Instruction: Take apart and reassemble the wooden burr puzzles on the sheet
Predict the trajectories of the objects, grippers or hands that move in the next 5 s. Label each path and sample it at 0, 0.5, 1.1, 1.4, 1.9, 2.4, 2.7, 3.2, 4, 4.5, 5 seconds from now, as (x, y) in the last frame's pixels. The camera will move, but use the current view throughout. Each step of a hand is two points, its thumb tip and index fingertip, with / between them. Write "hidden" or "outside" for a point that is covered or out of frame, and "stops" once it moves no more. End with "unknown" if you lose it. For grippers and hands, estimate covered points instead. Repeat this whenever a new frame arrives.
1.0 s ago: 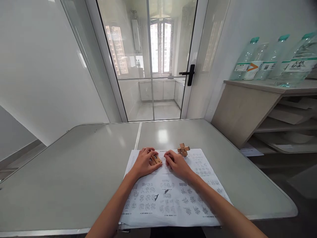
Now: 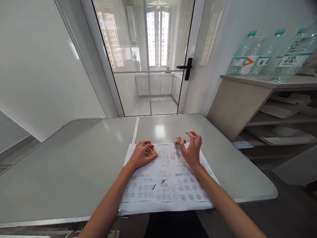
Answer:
small pale notched wooden block: (177, 143) (177, 143) (176, 144) (176, 143) (165, 147) (159, 151) (159, 151) (160, 151) (161, 149) (160, 152) (160, 149)
small pale notched wooden block: (179, 141) (180, 141) (179, 144) (179, 144) (169, 146) (162, 150) (162, 151) stops
small pale notched wooden block: (183, 142) (183, 143) (181, 146) (181, 145) (171, 148) (165, 150) (166, 153) (167, 154) (168, 150) stops
left hand: (157, 156)/(155, 148) (157, 155)/(154, 148) (157, 156)/(155, 148) (157, 156)/(155, 148) (160, 152)/(160, 146) (165, 156)/(164, 149) (167, 160)/(165, 149) (164, 153)/(162, 151) (168, 157)/(163, 143) (168, 160)/(163, 147) (169, 158)/(163, 146)
right hand: (183, 141)/(185, 134) (180, 141)/(180, 135) (175, 144)/(176, 137) (175, 144)/(176, 137) (167, 150)/(167, 141) (166, 149)/(164, 145) (167, 149)/(164, 146) (167, 147)/(164, 146) (170, 146)/(170, 151) stops

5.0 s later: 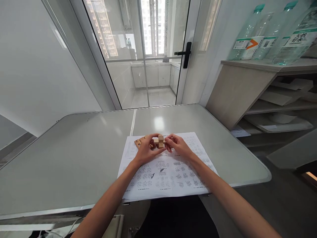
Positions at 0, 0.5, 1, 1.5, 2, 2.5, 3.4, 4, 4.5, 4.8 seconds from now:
left hand: (166, 149)/(160, 137) (165, 148)/(160, 139) (162, 143)/(159, 138) (162, 143)/(159, 135) (160, 140)/(166, 146) (164, 145)/(162, 138) (160, 141)/(155, 129) (162, 143)/(159, 131) (163, 150)/(161, 134) (163, 151)/(161, 134)
right hand: (166, 138)/(167, 143) (164, 140)/(165, 144) (164, 143)/(164, 141) (163, 144)/(164, 142) (160, 150)/(160, 134) (164, 147)/(162, 138) (159, 151)/(164, 140) (165, 141)/(162, 138) stops

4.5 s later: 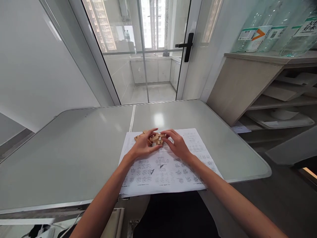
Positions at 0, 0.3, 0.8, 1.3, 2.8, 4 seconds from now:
flat brown wooden piece with oval slot: (148, 134) (148, 134) (148, 134) (148, 134) (149, 140) (146, 142)
small pale notched wooden block: (162, 140) (162, 140) (162, 140) (162, 140) (158, 137) (154, 140)
small pale notched wooden block: (161, 137) (161, 137) (169, 133) (168, 138) (162, 137) (158, 139)
left hand: (162, 146)/(160, 130) (162, 148)/(160, 130) (159, 142)/(156, 127) (158, 142)/(156, 127) (154, 147)/(153, 132) (144, 175)/(146, 167)
right hand: (164, 138)/(160, 135) (162, 139)/(161, 135) (172, 127)/(171, 127) (169, 132)/(167, 133) (163, 143)/(160, 134) (175, 166)/(173, 163)

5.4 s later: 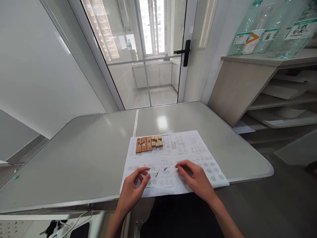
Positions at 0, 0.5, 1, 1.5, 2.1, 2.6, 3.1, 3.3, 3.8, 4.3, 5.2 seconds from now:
left hand: (150, 175)/(150, 171) (149, 174)/(150, 171) (149, 175)/(150, 172) (149, 175)/(150, 172) (149, 175)/(150, 172) (149, 175)/(150, 172) (149, 176)/(150, 172) (149, 175)/(150, 172) (149, 175)/(150, 173) (150, 175)/(150, 172) (147, 162)/(143, 150)

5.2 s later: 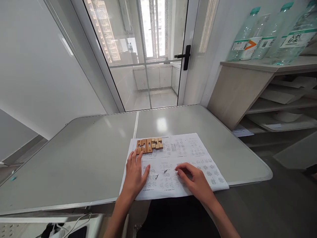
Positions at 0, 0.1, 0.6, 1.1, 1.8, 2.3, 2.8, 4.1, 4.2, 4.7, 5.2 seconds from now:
flat brown wooden piece with notched slot: (139, 146) (139, 146) (139, 147) (139, 148) (139, 152) (143, 161) (157, 163) (159, 164) (159, 165) (160, 172) (167, 172)
flat brown wooden piece with C-shaped slot: (144, 146) (144, 146) (144, 146) (144, 147) (145, 152) (149, 161) (163, 165) (161, 174) stops
flat brown wooden piece with oval slot: (150, 145) (150, 145) (149, 146) (150, 147) (150, 152) (155, 163) (169, 169) (169, 167) (170, 167) (168, 171) (162, 176)
left hand: (147, 164)/(143, 152) (148, 163)/(145, 150) (150, 163)/(149, 151) (152, 164)/(149, 152) (153, 170)/(150, 157) (154, 184)/(157, 168) (162, 188)/(169, 175) (154, 163)/(151, 175) (154, 164)/(151, 175) (157, 168)/(151, 180) (161, 169)/(165, 176)
right hand: (179, 169)/(176, 172) (179, 169)/(176, 172) (178, 170)/(176, 172) (178, 169)/(176, 172) (178, 170)/(176, 172) (178, 170)/(176, 172) (178, 170)/(175, 172) (167, 179)/(172, 156) (167, 180)/(173, 156) (168, 188)/(169, 160) (163, 193)/(165, 163)

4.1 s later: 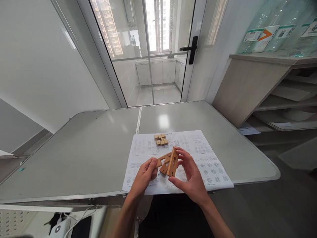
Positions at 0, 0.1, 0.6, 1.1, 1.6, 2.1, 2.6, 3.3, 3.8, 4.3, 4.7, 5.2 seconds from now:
flat brown wooden piece with notched slot: (162, 160) (163, 161) (164, 168) (171, 168) (172, 169) (152, 152) (154, 151) (152, 166) (150, 171) (152, 167) (155, 170) (157, 176)
flat brown wooden piece with C-shaped slot: (164, 169) (164, 169) (164, 169) (165, 168) (166, 167) (166, 166) (167, 162) (159, 167) (158, 176) (162, 170) stops
flat brown wooden piece with oval slot: (173, 163) (174, 163) (172, 167) (166, 172) (166, 172) (149, 158) (152, 156) hidden hidden hidden hidden hidden
left hand: (157, 158)/(153, 170) (157, 159)/(153, 170) (159, 164)/(153, 175) (164, 165)/(167, 172) (165, 164)/(170, 170) (147, 155)/(146, 166) (149, 157)/(151, 166) (155, 160)/(148, 173) (154, 165)/(145, 175) (156, 162)/(149, 172) (157, 165)/(150, 176) (157, 169)/(152, 182)
right hand: (170, 175)/(176, 152) (170, 176)/(177, 152) (171, 183)/(172, 155) (166, 188)/(168, 159) (166, 189)/(167, 160) (166, 176)/(167, 157) (167, 171)/(170, 152) (167, 177)/(154, 157) (167, 182)/(150, 164) (173, 172)/(151, 159) (174, 170)/(151, 163) (171, 174)/(151, 160)

